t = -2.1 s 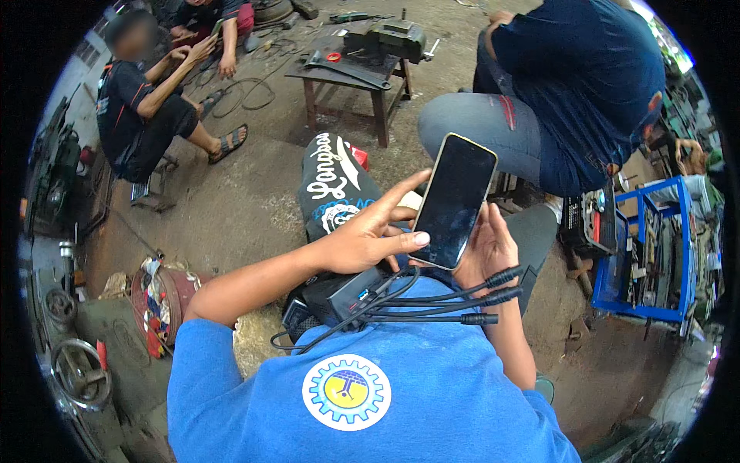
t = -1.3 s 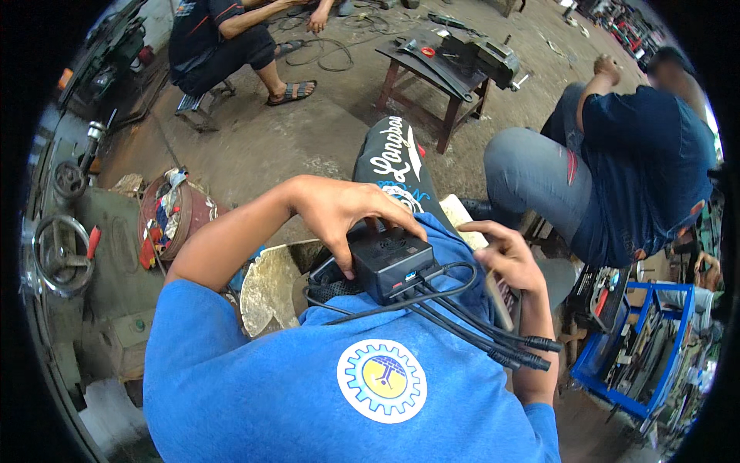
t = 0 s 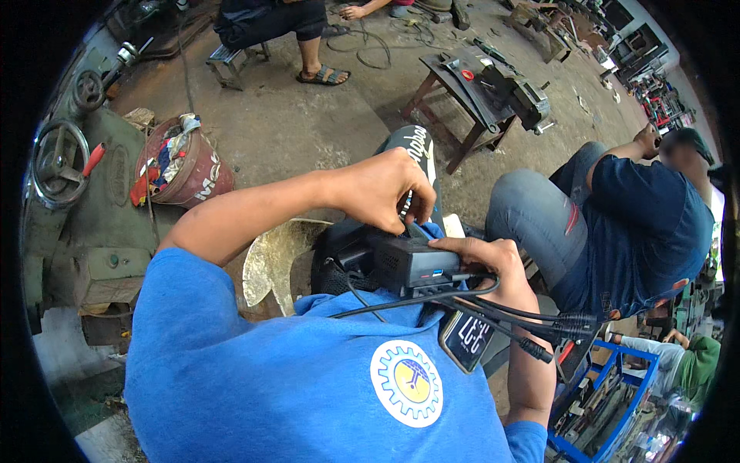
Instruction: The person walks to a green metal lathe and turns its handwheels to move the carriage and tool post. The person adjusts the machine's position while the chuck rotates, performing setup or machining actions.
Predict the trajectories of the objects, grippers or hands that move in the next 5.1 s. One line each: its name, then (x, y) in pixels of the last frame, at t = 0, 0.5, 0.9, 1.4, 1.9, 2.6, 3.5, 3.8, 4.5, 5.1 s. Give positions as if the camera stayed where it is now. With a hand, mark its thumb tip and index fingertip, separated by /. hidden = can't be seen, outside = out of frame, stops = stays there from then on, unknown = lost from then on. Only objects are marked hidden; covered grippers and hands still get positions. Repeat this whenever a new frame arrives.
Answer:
smartphone: (469, 336) (474, 326) (495, 311) (473, 299) (476, 316) (464, 306) (475, 332) (473, 337) (466, 318) (487, 293)
black electronic box with cables: (416, 264) (417, 260) (426, 265) (416, 258) (413, 262) (402, 258) (396, 257) (393, 256) (382, 252) hidden
left hand: (401, 226)/(418, 222) (422, 236)/(434, 227) (417, 234)/(437, 230) (424, 235)/(435, 225) (419, 231)/(435, 222) (408, 235)/(416, 230) (395, 254)/(416, 249) (446, 251)/(432, 271) (427, 282)/(421, 264) (419, 265)/(405, 251)
right hand: (435, 294)/(434, 243) (445, 294)/(440, 246) (460, 277)/(457, 249) (444, 272)/(434, 241) (441, 292)/(430, 258) (425, 281)/(424, 240) (438, 301)/(442, 292) (432, 305)/(439, 298) (429, 274)/(427, 288) (439, 236)/(426, 256)

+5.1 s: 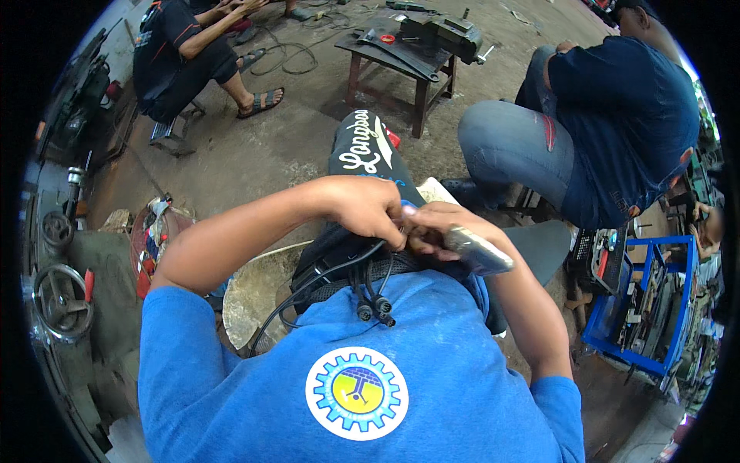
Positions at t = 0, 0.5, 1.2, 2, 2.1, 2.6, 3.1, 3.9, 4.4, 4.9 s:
smartphone: (479, 250) (472, 291) (480, 236) (396, 263) (384, 262) (375, 265) (371, 269) (482, 208) (522, 213) (558, 333)
left hand: (399, 249)/(383, 240) (401, 226)/(399, 221) (318, 305)/(312, 260) (311, 256)/(293, 248) (310, 256)/(291, 249) (320, 294)/(296, 270) (306, 296)/(293, 275) (352, 263)/(430, 241) (561, 202)/(552, 210) (700, 242)/(658, 236)
right hand: (403, 215)/(404, 237) (411, 266)/(406, 259) (406, 211)/(405, 199) (334, 283)/(324, 248) (325, 281)/(320, 263) (319, 266)/(313, 254) (313, 274)/(302, 271) (478, 166)/(446, 194) (534, 194)/(492, 194) (585, 311)/(560, 295)

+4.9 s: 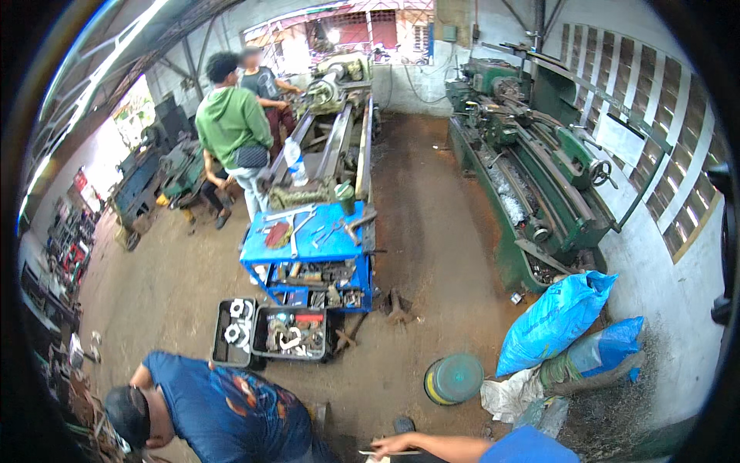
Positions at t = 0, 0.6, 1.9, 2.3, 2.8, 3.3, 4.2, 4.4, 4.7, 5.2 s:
left hand: outside (330, 448)/(328, 428) (390, 274)/(394, 273) (415, 246)/(416, 248) (422, 184)/(422, 188) (435, 157)/(433, 160) (439, 110)/(443, 111) (444, 110)/(447, 111) (442, 108)/(445, 110) (466, 95)/(466, 97)
right hand: (371, 456)/(368, 450) (457, 457)/outside unknown

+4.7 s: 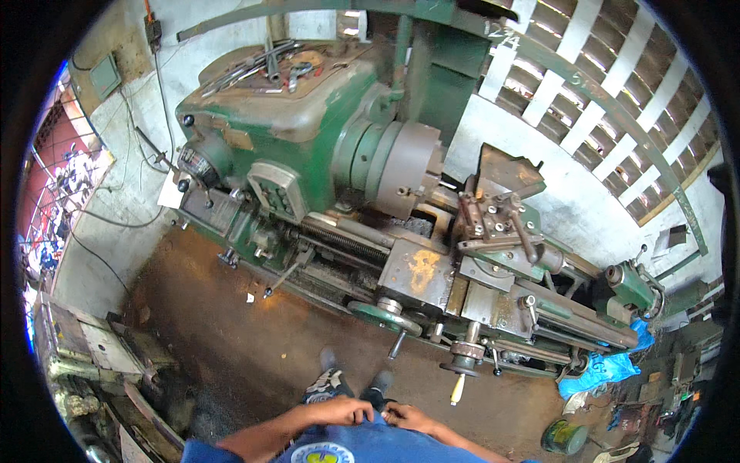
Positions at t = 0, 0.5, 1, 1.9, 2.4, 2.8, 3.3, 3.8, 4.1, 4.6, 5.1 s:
speed selector lever with black knob: (188, 120) (188, 120) (188, 120) (217, 144) stops
left hand: (356, 423)/(370, 419) (318, 301)/(319, 300) (266, 188)/(255, 181) (244, 165)/(232, 152) (260, 190)/(250, 173) (335, 314)/(331, 304) (401, 352)/(397, 342) (396, 355)/(392, 346) (398, 358)/(394, 349) (402, 360)/(398, 351) (393, 352)/(393, 348)
right hand: (381, 417)/(382, 412) (373, 373)/(382, 368) (391, 367)/(393, 371) (382, 373)/(389, 369) (386, 385)/(394, 383) (430, 390)/(427, 390) (462, 369)/(434, 360) (460, 378)/(472, 369) (475, 359)/(468, 362) (476, 353)/(473, 359) (476, 365)/(495, 363)

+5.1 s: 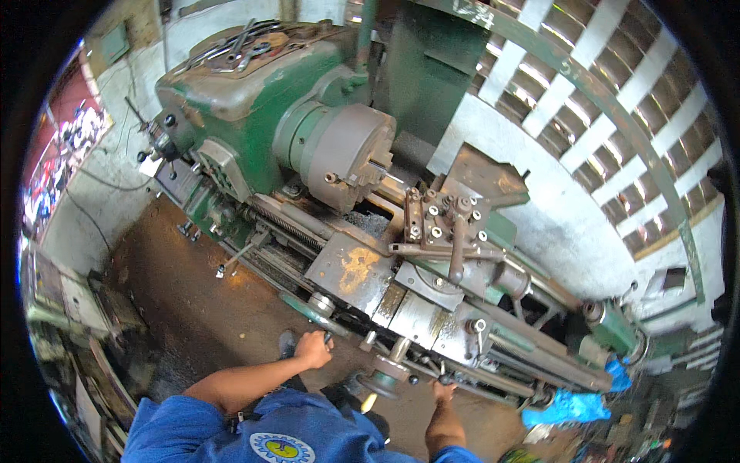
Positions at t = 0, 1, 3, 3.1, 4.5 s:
green carriage handwheel: (314, 314) (316, 316) (315, 331) (316, 329) (316, 323)
cross-slide handwheel with cream handle: (380, 382) (380, 382) (384, 404) stops
left hand: (328, 351)/(328, 347) (335, 343)/(324, 343) (294, 305)/(290, 311) (300, 310)/(291, 313) (301, 300)/(285, 302)
right hand: (426, 381)/(449, 381) (424, 390)/(437, 389) (375, 401)/(395, 404) (377, 400)/(396, 404) (413, 374)/(409, 382)

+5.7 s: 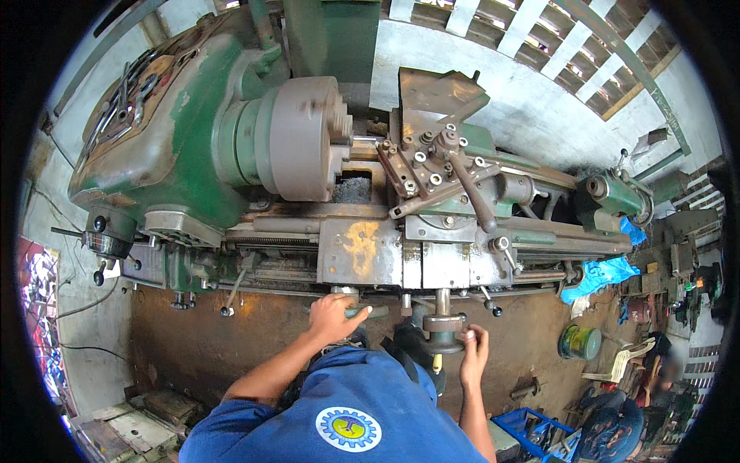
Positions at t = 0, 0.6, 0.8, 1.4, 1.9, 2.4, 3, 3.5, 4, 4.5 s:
left hand: (368, 309)/(349, 310) (364, 307)/(339, 312) (369, 307)/(343, 313) (422, 335)/(406, 317) (457, 332)/(438, 316) (456, 334)/(438, 317) (446, 337)/(443, 311) (454, 335)/(442, 319) (450, 341)/(447, 322) (450, 341)/(454, 326)
right hand: (468, 331)/(470, 327) (459, 337)/(459, 330) (466, 334)/(459, 330) (469, 333)/(450, 333) (477, 328)/(464, 329) (454, 332)/(443, 338) (425, 344)/(410, 350) (426, 351)/(431, 343) (473, 340)/(426, 343) (461, 345)/(460, 343)

